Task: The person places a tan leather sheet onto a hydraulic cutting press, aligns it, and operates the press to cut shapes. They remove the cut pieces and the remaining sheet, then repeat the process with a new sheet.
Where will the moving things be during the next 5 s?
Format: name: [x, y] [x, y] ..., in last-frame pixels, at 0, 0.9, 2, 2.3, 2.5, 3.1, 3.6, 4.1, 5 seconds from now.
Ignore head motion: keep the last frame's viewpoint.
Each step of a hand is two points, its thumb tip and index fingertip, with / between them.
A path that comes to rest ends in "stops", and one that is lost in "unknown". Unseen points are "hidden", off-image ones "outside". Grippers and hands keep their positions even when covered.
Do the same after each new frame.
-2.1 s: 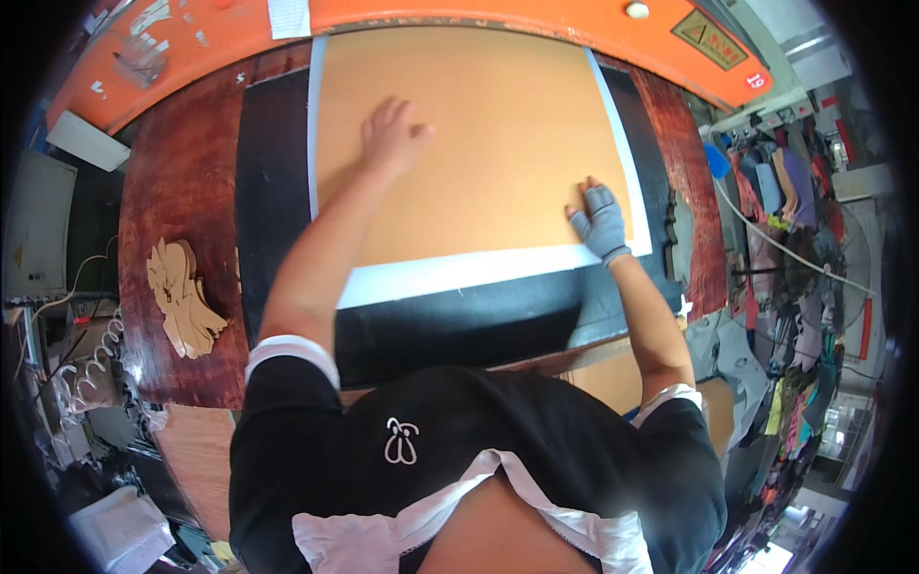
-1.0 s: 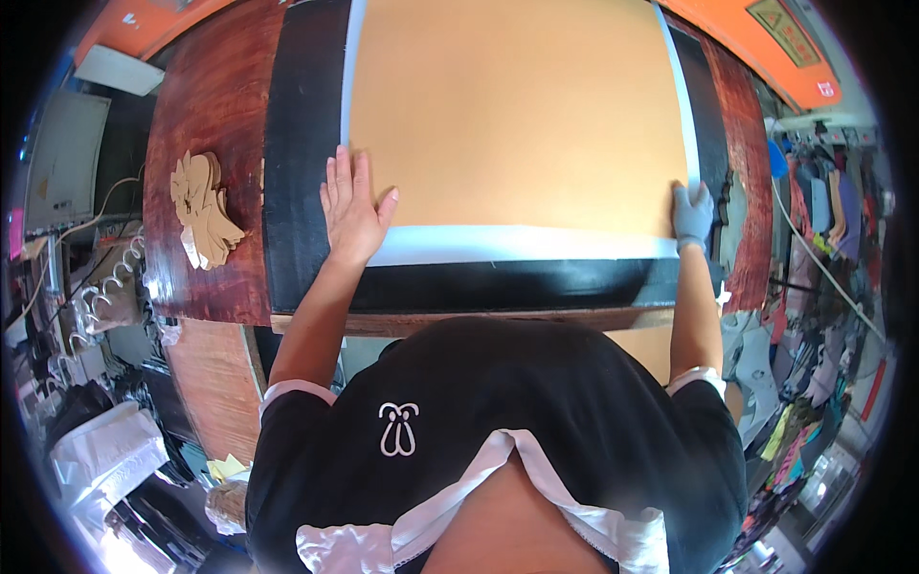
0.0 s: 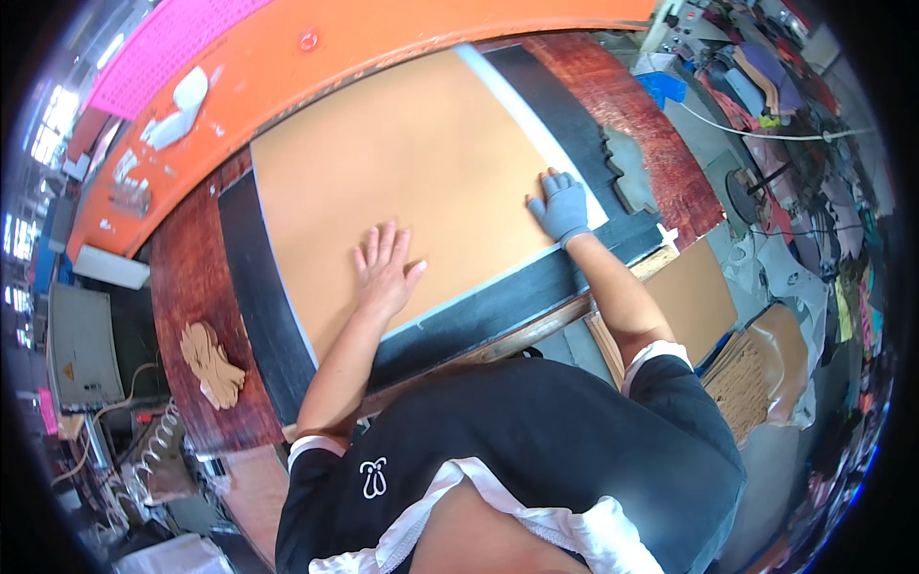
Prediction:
grey shaped cutting die: [629, 169] [625, 162] [283, 286] [290, 281] [294, 280] [306, 276] outside stops
sliding wooden press table with black mat: [488, 316] [488, 316] [488, 316] [488, 316] [488, 316] [488, 316] [452, 316] [444, 285] [398, 300]
left hand: [414, 269]/[395, 235] [406, 254]/[384, 225] [278, 290]/[274, 276] [293, 225]/[290, 213] [286, 224]/[291, 213] [287, 224]/[294, 214] [293, 337]/[287, 325] [341, 371]/[336, 374] [371, 359]/[357, 363]
right hand: [530, 199]/[544, 176] [612, 166]/[628, 144] [351, 289]/[356, 252] [370, 304]/[363, 282] [364, 313]/[358, 298] [366, 314]/[360, 299] [478, 329]/[481, 313] [479, 299]/[484, 297] [507, 297]/[509, 286]

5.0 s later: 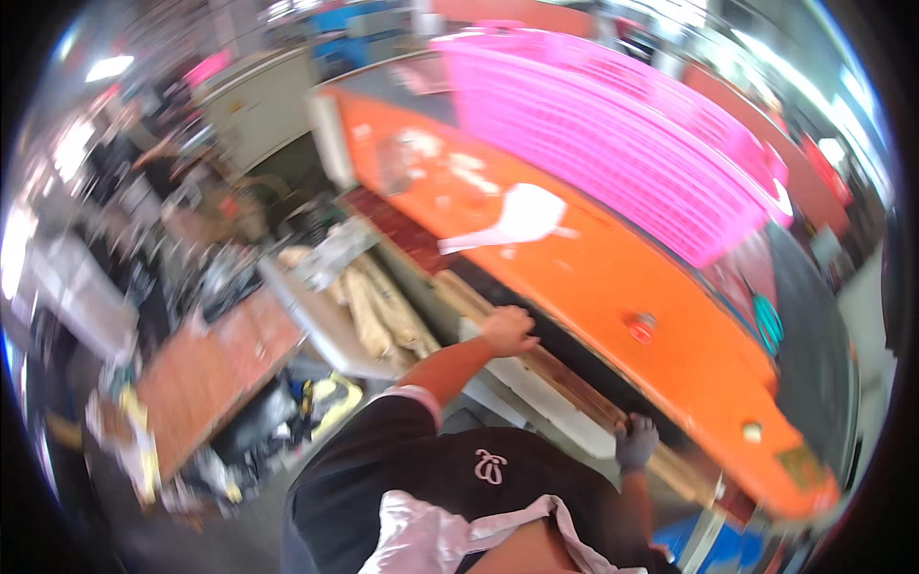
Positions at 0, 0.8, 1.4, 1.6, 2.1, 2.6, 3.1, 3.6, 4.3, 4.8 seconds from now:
sliding wooden press table with black mat: [567, 359] [538, 381] [447, 477] [426, 497] [413, 520] [436, 523] stops
left hand: [532, 342]/[520, 333] [500, 382]/[501, 367] [383, 455]/[392, 431] [350, 480]/[366, 453] [281, 422]/[273, 389] [246, 361]/[248, 348] [276, 440]/[277, 421] [306, 446]/[309, 437] [329, 450]/[331, 444] [329, 450]/[331, 444]
right hand: [630, 423]/[636, 421] [596, 431]/[594, 439] [408, 475]/[414, 468] [368, 474]/[372, 466] [354, 481]/[355, 480] stops

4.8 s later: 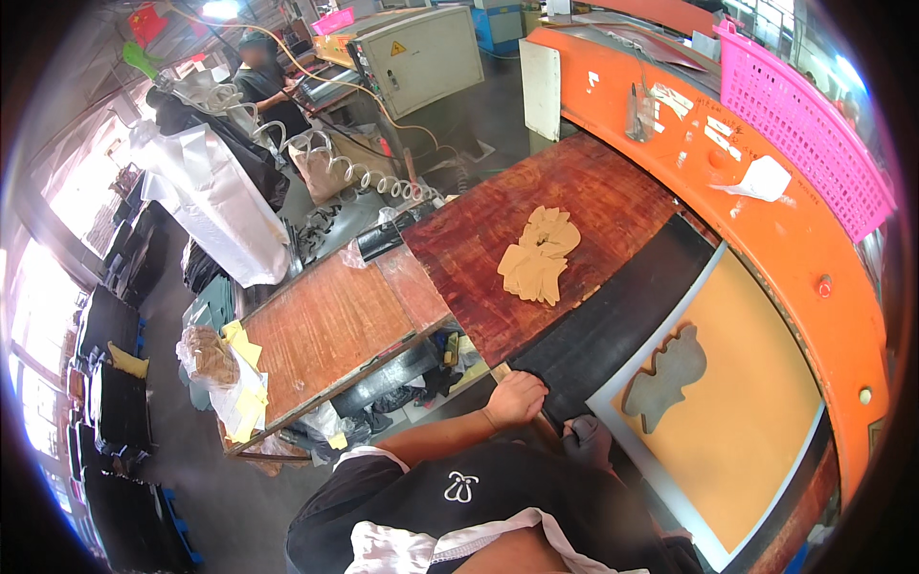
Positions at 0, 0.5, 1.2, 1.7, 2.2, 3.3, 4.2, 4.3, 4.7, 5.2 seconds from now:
right hand: [566, 428]/[569, 427] [568, 428]/[570, 426] [568, 428]/[571, 426] [567, 428]/[570, 427] [567, 429]/[571, 428] [568, 429]/[571, 429] [621, 449]/[632, 442] [630, 442]/[656, 432] [615, 399]/[663, 386] [634, 406]/[672, 400]

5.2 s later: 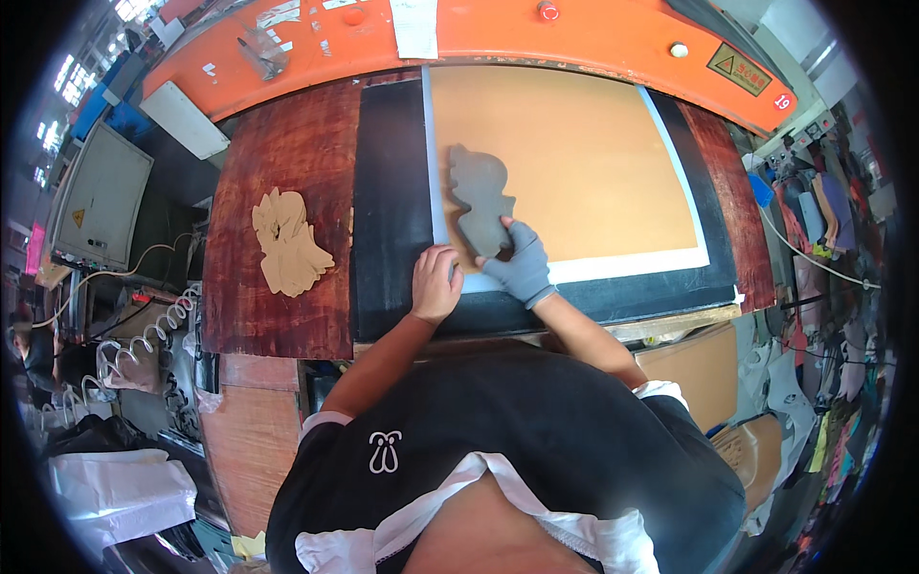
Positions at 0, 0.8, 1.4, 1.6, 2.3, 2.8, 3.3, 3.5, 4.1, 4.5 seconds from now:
grey shaped cutting die: [481, 198] [519, 196] [535, 194] [533, 198] [533, 200] [533, 200] [533, 200] [533, 200] hidden hidden
sliding wooden press table with black mat: [567, 303] [567, 303] [567, 303] [567, 303] [567, 303] [571, 292] [593, 303] [592, 297] [610, 217] [600, 204]
left hand: [458, 268]/[455, 256] [455, 241]/[455, 227] [502, 151]/[497, 137] [499, 150]/[498, 141] [497, 230]/[503, 206] [470, 320]/[478, 310] [503, 316]/[499, 309] [509, 304]/[495, 308] [459, 233]/[452, 241] [465, 221]/[452, 229]
right hand: [483, 258]/[507, 219] [520, 262]/[548, 220] [526, 262]/[553, 226] [528, 262]/[552, 227] [564, 263]/[577, 239] [610, 317]/[615, 312] [598, 296]/[605, 299] [612, 275]/[609, 274] [607, 230]/[610, 227] [599, 222]/[605, 218]

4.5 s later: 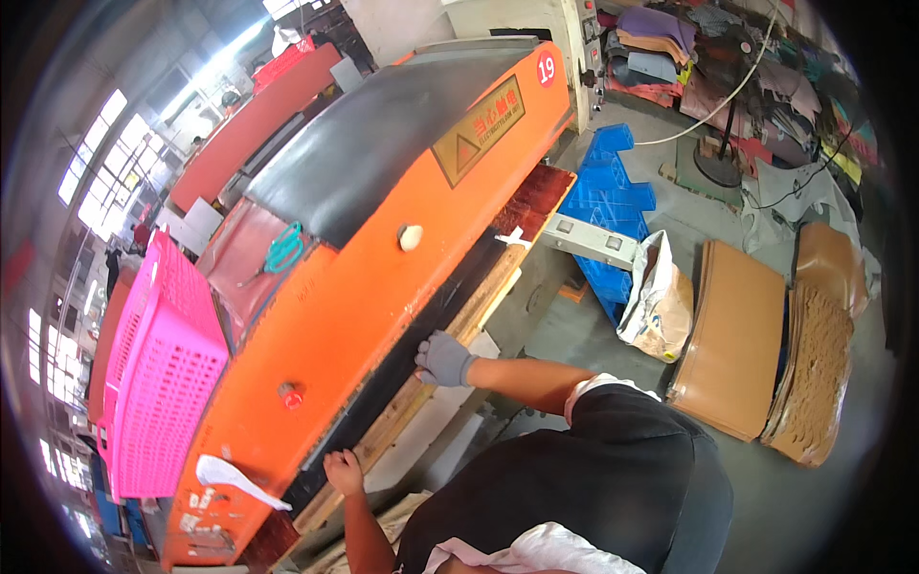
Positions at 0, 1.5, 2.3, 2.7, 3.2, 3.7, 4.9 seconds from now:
grey shaped cutting die: hidden [475, 467] [475, 466] [374, 421] stops
sliding wooden press table with black mat: [402, 367] [550, 553] [550, 553] [537, 531] [417, 456] [363, 424] [446, 546]
left hand: [346, 452]/[345, 461] outside/[482, 567] outside/[474, 568] [479, 557]/[452, 548] [416, 493]/[406, 496] [372, 435]/[366, 442] [490, 530]/[466, 524]
right hand: [419, 376]/[428, 365] [508, 512]/[507, 479] [515, 512]/[509, 481] [564, 535]/[565, 530] [431, 402]/[437, 400] [433, 349]/[435, 340] [529, 440]/[537, 435]

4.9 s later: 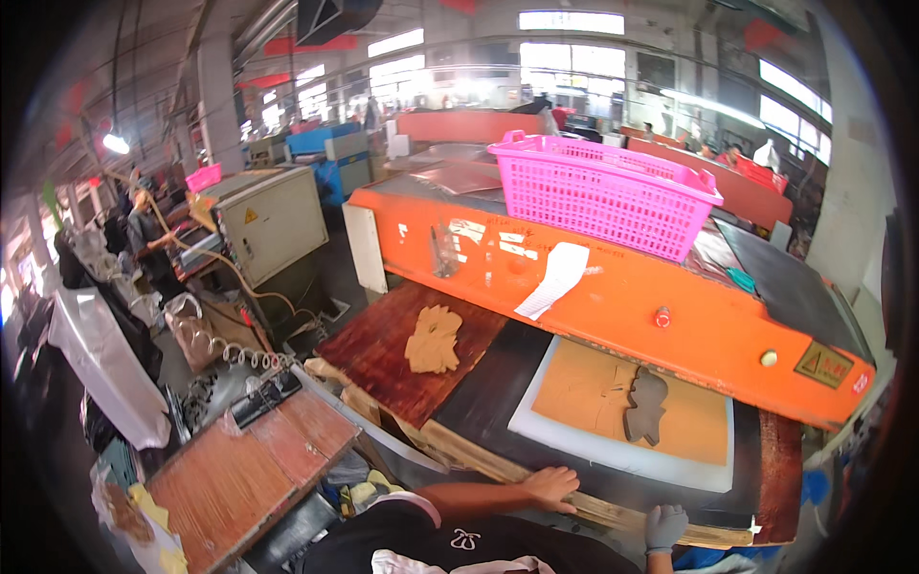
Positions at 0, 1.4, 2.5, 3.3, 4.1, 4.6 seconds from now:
grey shaped cutting die: [646, 406] [652, 470] [645, 496] [654, 472] stops
sliding wooden press table with black mat: [592, 481] [650, 522] [650, 522] [643, 571] outside outside
left hand: [569, 511]/[568, 490] [576, 506]/[586, 488] [588, 553]/[613, 523] [591, 541]/[617, 516] outside/[536, 573] outside
right hand: [656, 509]/[659, 514] [656, 506]/[666, 492] [677, 521]/[690, 511] outside [726, 551]/[716, 550] outside

